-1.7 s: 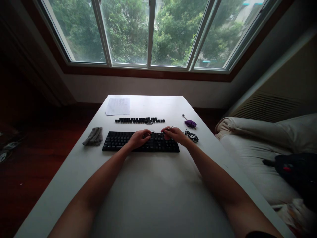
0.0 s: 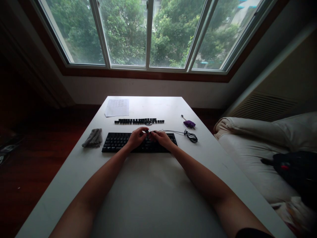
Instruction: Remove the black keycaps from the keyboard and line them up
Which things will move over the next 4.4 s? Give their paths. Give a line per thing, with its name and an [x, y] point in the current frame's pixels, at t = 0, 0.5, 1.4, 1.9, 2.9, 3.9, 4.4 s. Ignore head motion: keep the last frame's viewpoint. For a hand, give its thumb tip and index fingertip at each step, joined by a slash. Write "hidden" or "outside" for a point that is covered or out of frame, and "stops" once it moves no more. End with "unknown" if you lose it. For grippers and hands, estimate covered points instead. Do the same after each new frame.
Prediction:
wire keycap puller: [155, 132] [155, 132] [156, 132] [161, 125] [167, 119] [174, 120] [179, 127]
black keycap: [148, 132] [148, 133] [150, 132] [156, 127] [166, 121] stops
right hand: [152, 133]/[150, 138] [152, 133]/[149, 137] [152, 137]/[151, 132] [158, 129]/[158, 126] [167, 123]/[168, 120] [173, 118]/[171, 122] [178, 130]/[176, 130]

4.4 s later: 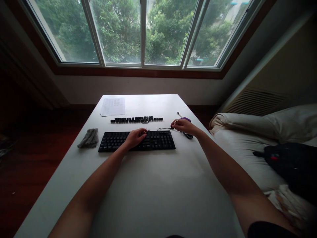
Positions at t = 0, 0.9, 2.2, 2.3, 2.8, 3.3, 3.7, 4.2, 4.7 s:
wire keycap puller: [174, 124] [173, 124] [178, 128] [180, 126] [177, 126] [177, 129] [178, 128] [180, 128] [163, 129]
right hand: [173, 127]/[172, 127] [171, 126]/[171, 126] [177, 130]/[175, 129] [179, 129]/[177, 128] [174, 129]/[174, 129] [174, 132]/[173, 131] [177, 131]/[175, 130] [180, 129]/[178, 128] [160, 132]/[158, 131]

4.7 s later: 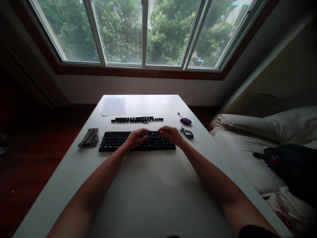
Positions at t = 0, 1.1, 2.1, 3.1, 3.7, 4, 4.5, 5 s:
wire keycap puller: [163, 130] [154, 132] [155, 132] [163, 129] [155, 135] stops
right hand: [161, 133]/[159, 132] [153, 135]/[151, 134] [153, 136]/[151, 134] [161, 130]/[158, 134] [153, 138]/[151, 136] stops

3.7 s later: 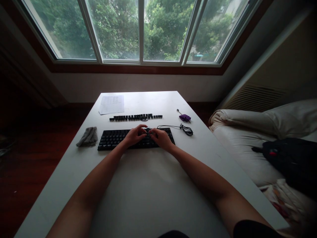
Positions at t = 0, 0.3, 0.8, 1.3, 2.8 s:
wire keycap puller: [154, 132] [153, 133] [152, 133] [152, 133] [164, 114]
black keycap: [148, 130] [148, 131] [147, 131] [147, 131] [163, 116]
left hand: [146, 136]/[147, 128] [146, 137]/[149, 129] [147, 137]/[148, 129] [147, 136]/[148, 130] [146, 135]/[147, 135]
right hand: [151, 136]/[150, 134] [151, 137]/[148, 132] [149, 138]/[148, 134] [150, 138]/[148, 134] [164, 117]/[165, 115]

